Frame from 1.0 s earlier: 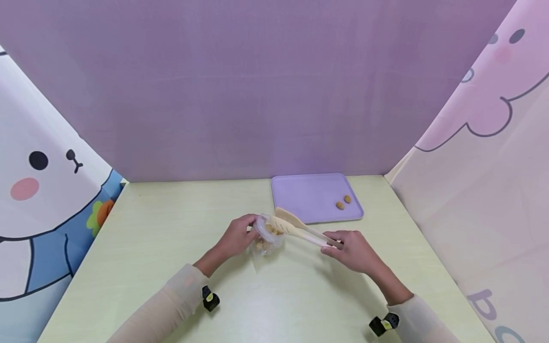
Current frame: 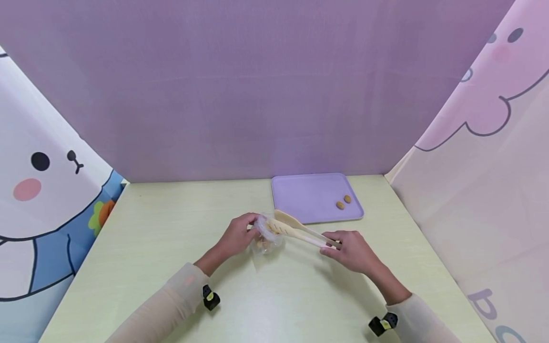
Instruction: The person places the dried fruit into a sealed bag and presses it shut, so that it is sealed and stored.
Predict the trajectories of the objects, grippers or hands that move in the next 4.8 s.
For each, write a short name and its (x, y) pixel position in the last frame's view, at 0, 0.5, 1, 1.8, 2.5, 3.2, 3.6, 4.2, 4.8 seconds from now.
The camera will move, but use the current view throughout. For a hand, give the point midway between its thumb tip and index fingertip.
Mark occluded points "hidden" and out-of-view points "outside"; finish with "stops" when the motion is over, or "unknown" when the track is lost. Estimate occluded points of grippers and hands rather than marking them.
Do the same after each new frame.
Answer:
beige tongs: (305, 233) (306, 232) (322, 215) (352, 210) (358, 215) (358, 217) (353, 215) (328, 219) (312, 224)
brown dried fruit piece: (341, 205) (341, 205) (341, 205) (341, 204) (341, 204) (341, 203) (336, 199) (308, 205) (287, 210)
right hand: (318, 247) (318, 245) (335, 230) (362, 223) (366, 230) (368, 231) (362, 228) (342, 234) (327, 239)

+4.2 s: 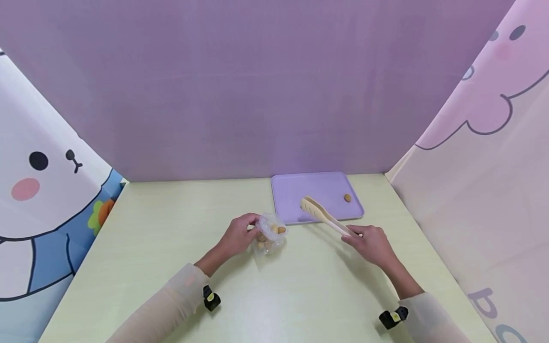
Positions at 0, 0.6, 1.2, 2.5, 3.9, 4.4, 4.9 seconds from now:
beige tongs: (329, 218) (312, 223) (302, 231) (320, 215) (360, 211) (363, 214) (364, 214)
brown dried fruit piece: (308, 204) (287, 209) (275, 219) hidden hidden hidden hidden
right hand: (342, 233) (327, 238) (317, 244) (333, 230) (370, 225) stops

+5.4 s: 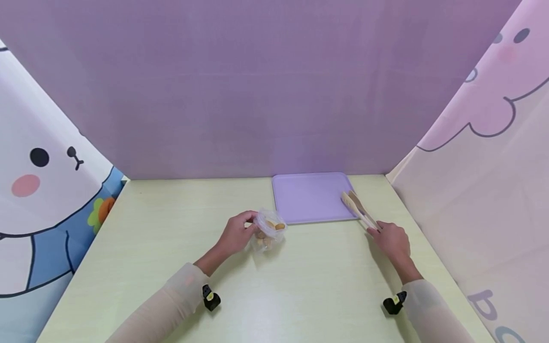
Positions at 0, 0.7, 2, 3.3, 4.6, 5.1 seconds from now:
beige tongs: (363, 213) (360, 213) (328, 218) (306, 231) (339, 209) (365, 209)
brown dried fruit piece: (348, 197) (344, 197) (305, 202) hidden (279, 224) (279, 224)
right hand: (370, 228) (368, 225) (341, 233) (321, 243) (350, 223) (372, 222)

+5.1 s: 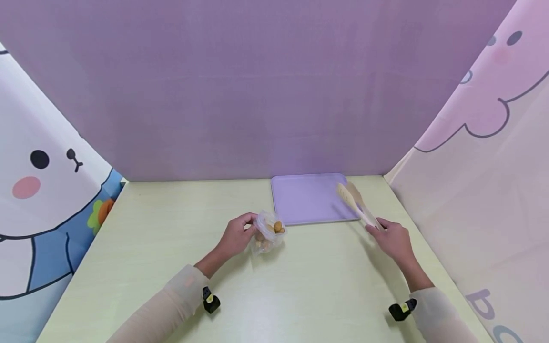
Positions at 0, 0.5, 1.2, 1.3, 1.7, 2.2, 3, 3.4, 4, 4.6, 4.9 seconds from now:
beige tongs: (362, 209) (382, 216) (386, 223) (386, 224) (388, 226) (391, 233) stops
clear zip bag of dried fruit: (268, 232) (268, 233) (269, 233) (269, 233) (270, 233) (272, 231) (272, 231) (275, 233) (279, 237) (283, 238) (283, 234)
brown dried fruit piece: (278, 225) (278, 226) (279, 226) (279, 226) (280, 225) (282, 224) (282, 225) (285, 226) (291, 233) (290, 238) (282, 234)
left hand: (259, 224) (259, 224) (260, 225) (260, 224) (261, 224) (263, 222) (263, 222) (266, 224) (271, 228) stops
right hand: (369, 223) (387, 231) (391, 240) (391, 242) (392, 239) (373, 218) (320, 217) (301, 218) (285, 222) (288, 223) (289, 219)

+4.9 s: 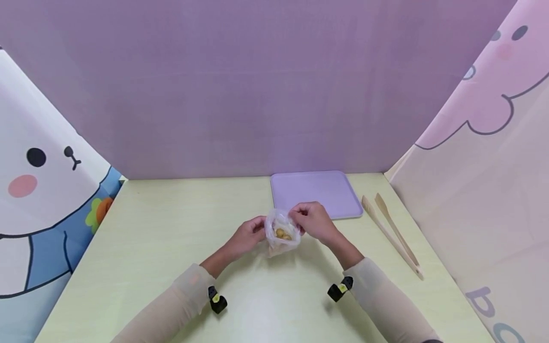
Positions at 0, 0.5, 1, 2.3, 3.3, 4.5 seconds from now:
clear zip bag of dried fruit: (282, 232) (287, 226) (287, 225) (291, 229) (289, 235) (274, 222)
brown dried fruit piece: (281, 232) (288, 226) (287, 225) (293, 231) hidden hidden
left hand: (270, 226) (271, 228) (271, 228) (273, 229) (274, 238) (261, 211)
right hand: (288, 217) (294, 213) (296, 213) (308, 216) (309, 218) (298, 213)

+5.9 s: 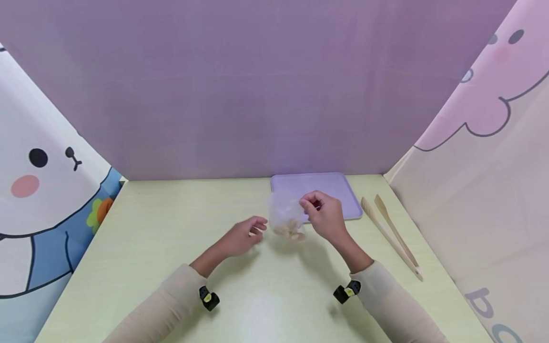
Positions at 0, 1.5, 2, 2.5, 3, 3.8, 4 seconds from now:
left hand: (263, 228) (265, 244) (262, 245) (271, 233) (271, 215) (270, 210) (269, 210)
right hand: (300, 203) (315, 197) (318, 196) (309, 200) stops

